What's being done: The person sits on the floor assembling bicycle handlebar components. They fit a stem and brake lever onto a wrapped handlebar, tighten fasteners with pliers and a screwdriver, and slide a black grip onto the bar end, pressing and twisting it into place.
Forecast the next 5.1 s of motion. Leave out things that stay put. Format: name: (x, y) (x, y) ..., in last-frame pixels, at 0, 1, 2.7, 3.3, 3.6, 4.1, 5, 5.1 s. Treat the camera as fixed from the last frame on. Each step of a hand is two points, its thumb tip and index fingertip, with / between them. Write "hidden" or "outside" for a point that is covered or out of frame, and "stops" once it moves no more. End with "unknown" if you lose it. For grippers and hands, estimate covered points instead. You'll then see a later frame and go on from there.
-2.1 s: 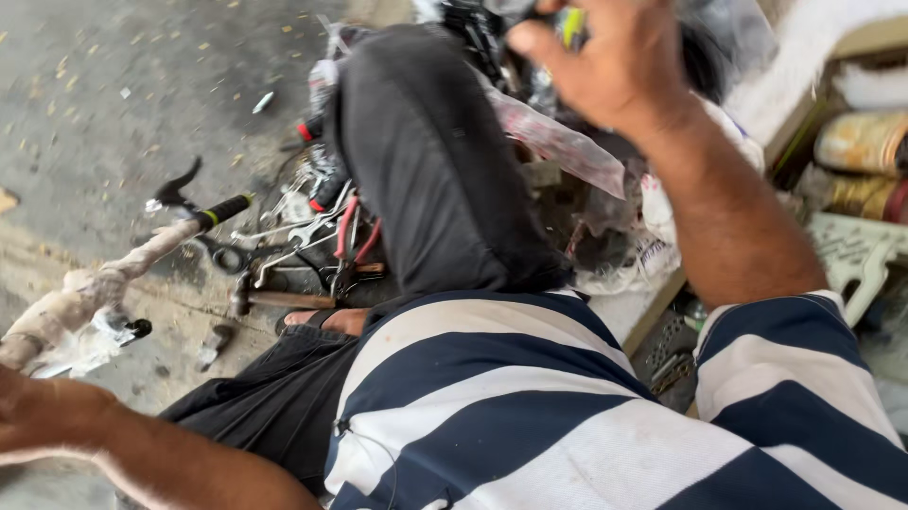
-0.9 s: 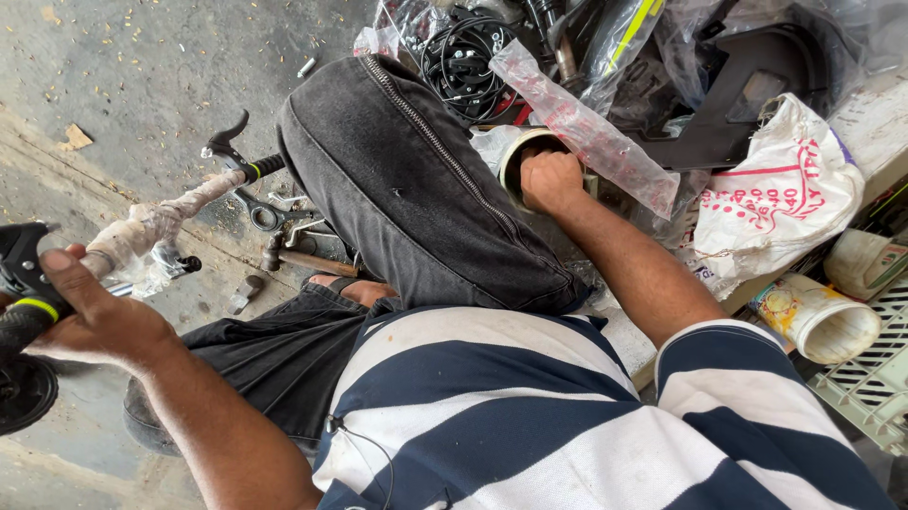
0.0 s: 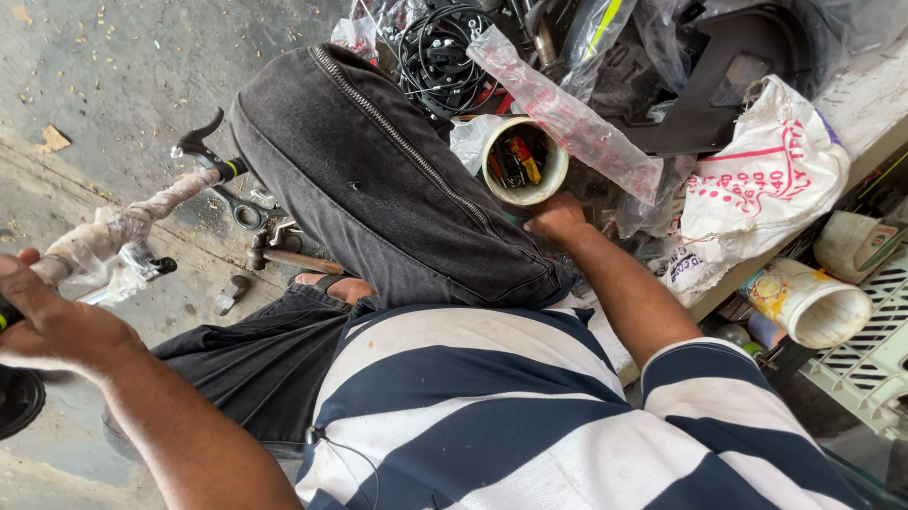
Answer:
wrapped handlebar with black-and-green grips and brake levers: (106, 238) (92, 225) (95, 227) (71, 241) (57, 251) (77, 293) (101, 312) (95, 311)
metal Allen key: hidden hidden hidden hidden hidden hidden (191, 234) (173, 253)
left hand: outside/(12, 261) (16, 266)/(53, 242) (3, 259)/(18, 230) outside (63, 239)/outside (115, 284)/(23, 285) (153, 301)/(68, 322) (146, 302)/(59, 322)
right hand: (519, 230)/(525, 202) (513, 171)/(516, 164) (507, 235)/(504, 218) (541, 223)/(532, 193) (534, 193)/(530, 178) (524, 86)/(533, 60) (194, 234)/(193, 223) (184, 240)/(165, 230)

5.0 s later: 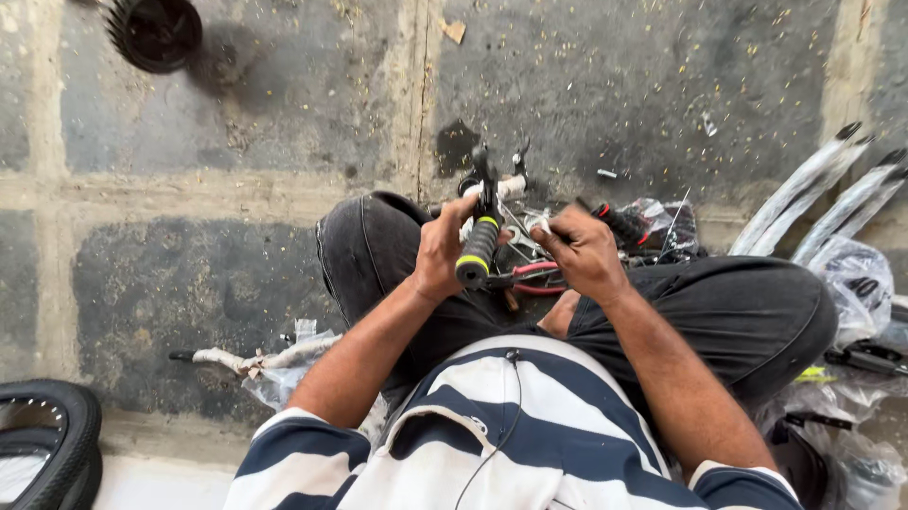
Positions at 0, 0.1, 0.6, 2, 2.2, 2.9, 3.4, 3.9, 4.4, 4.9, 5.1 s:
wrapped handlebar with black-and-green grips and brake levers: (487, 210) (489, 207) (494, 213) (487, 203) (485, 202) (491, 210) (494, 210) (495, 213) (507, 216) stops
metal Allen key: (536, 227) (524, 224) (611, 81) (504, 192) (503, 195) (510, 208) (522, 232) (519, 179) (552, 212) (544, 255) (534, 237)
left hand: (505, 237)/(477, 195) (506, 235)/(477, 191) (509, 246)/(485, 195) (506, 226)/(468, 192) (504, 229)/(467, 191) (502, 233)/(473, 193) (495, 235)/(478, 192) (493, 241)/(483, 198) (515, 266)/(508, 225) stops
right hand: (541, 231)/(543, 224) (542, 230)/(543, 216) (581, 75)/(575, 65) (507, 200)/(510, 190) (505, 199)/(508, 187) (514, 212)/(514, 199) (523, 276)/(520, 233) (516, 186)/(521, 163) (548, 246)/(549, 197) (540, 292)/(540, 258) (539, 284)/(533, 252)

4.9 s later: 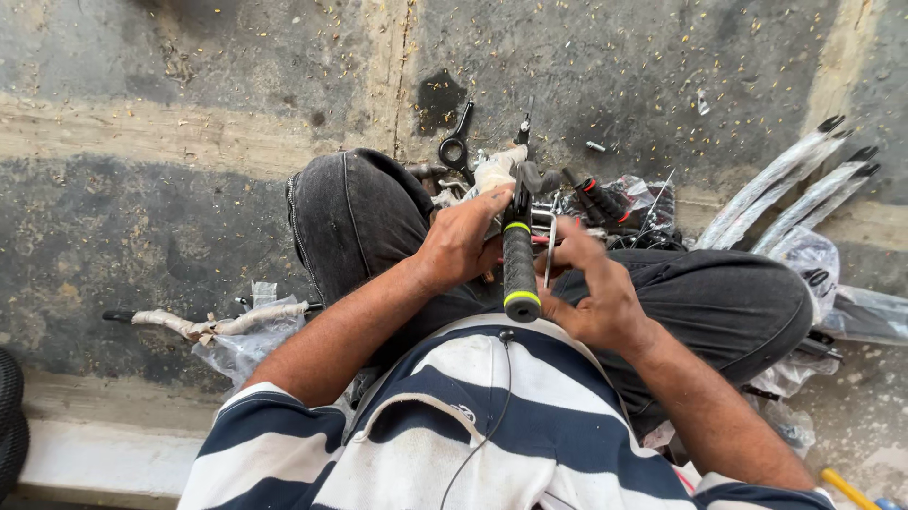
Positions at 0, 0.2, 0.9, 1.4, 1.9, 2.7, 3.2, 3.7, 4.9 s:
wrapped handlebar with black-and-green grips and brake levers: (514, 198) (511, 197) (510, 194) (509, 177) (438, 141) (245, 309) (214, 312) (230, 310) hidden
metal Allen key: (550, 244) (545, 225) (559, 158) (541, 176) (627, 158) (433, 226) (425, 230) (440, 252) hidden
left hand: (506, 243)/(505, 195) (507, 246)/(507, 202) (503, 232)/(503, 186) (510, 200)/(497, 153) (416, 120)/(371, 81) (91, 351)/outside (62, 351)/outside (79, 356)/(17, 322) unknown
right hand: (544, 282)/(546, 245) (544, 275)/(544, 242) (546, 178)/(561, 148) (539, 186)/(538, 169) (626, 166)/(622, 149) (441, 231)/(437, 218) (434, 235)/(428, 221) (457, 281)/(441, 251) (454, 226)/(458, 220)

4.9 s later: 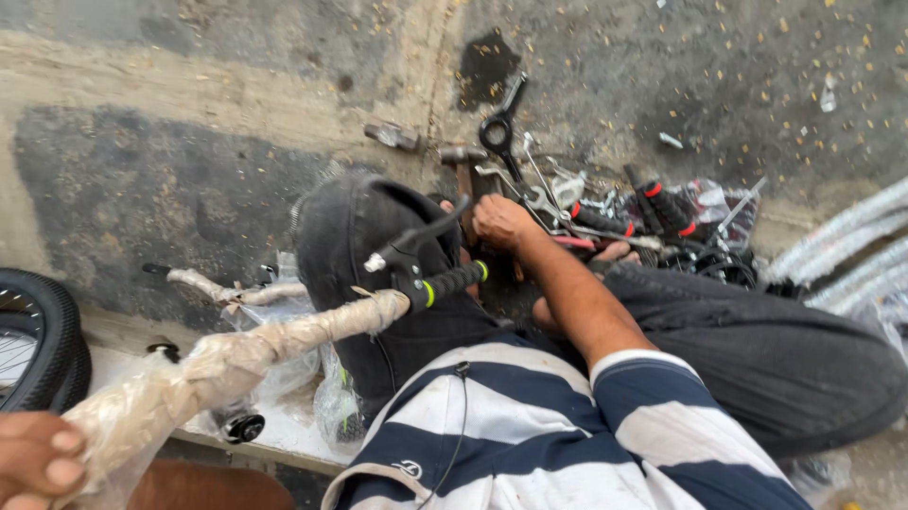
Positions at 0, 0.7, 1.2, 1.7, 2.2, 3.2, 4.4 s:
wrapped handlebar with black-and-green grips and brake levers: hidden (159, 420) (138, 459) (138, 460) (138, 463) (116, 481) (151, 457)
metal Allen key: hidden (506, 274) (447, 255) (430, 284) (440, 244) (421, 304) (434, 292)
right hand: (475, 224)/(480, 217) (510, 261)/(500, 225) (451, 287)/(448, 269) (439, 289)/(430, 276) (441, 307)/(412, 293) (427, 349)/(421, 327) (436, 305)/(441, 286)

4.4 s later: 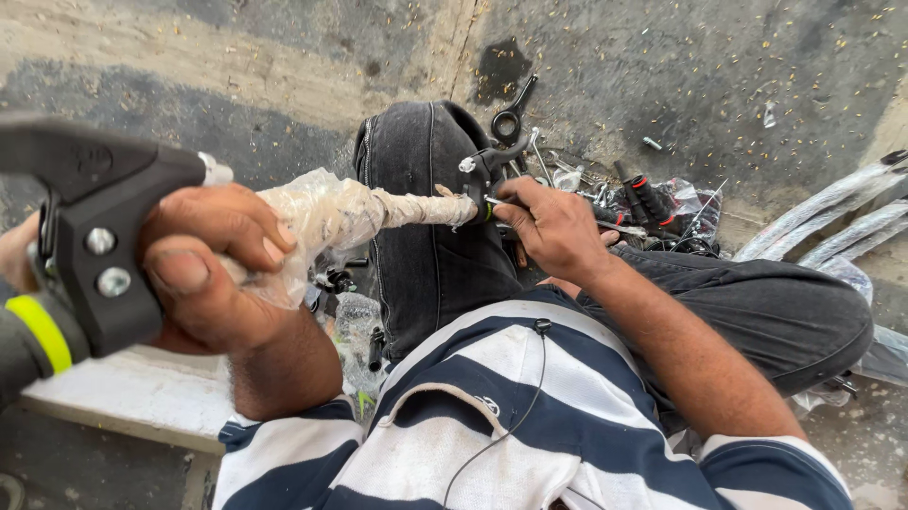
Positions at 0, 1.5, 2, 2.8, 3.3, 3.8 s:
clear plastic sleeve with red print: hidden hidden (765, 435) (686, 380) (673, 388) (649, 410)
right hand: (497, 211)/(500, 196) (516, 204)/(519, 189) (596, 217)/(610, 188) (686, 335)/(694, 330) (687, 330)/(686, 334) (668, 391)/(662, 396)

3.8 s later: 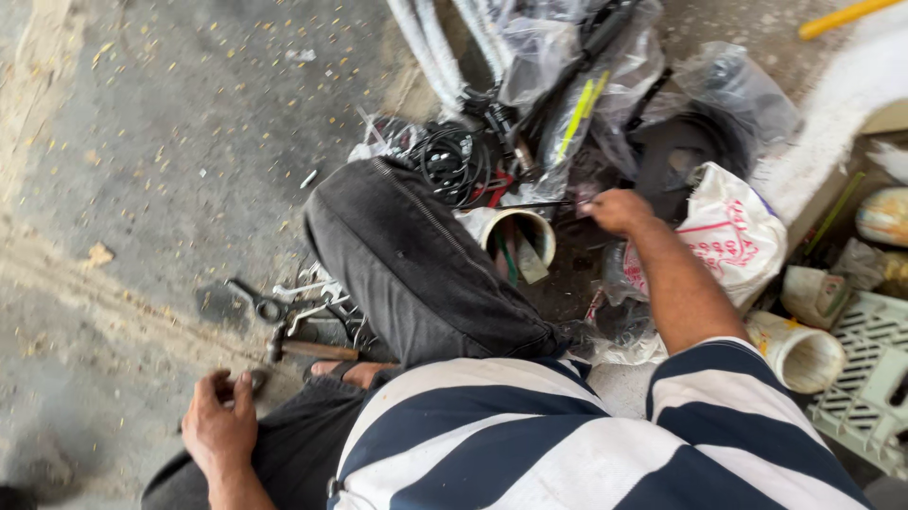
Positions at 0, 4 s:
left hand: (244, 374)/(225, 374) (149, 331)/(146, 330)
right hand: (578, 205)/(589, 205) (318, 140)/(305, 121)

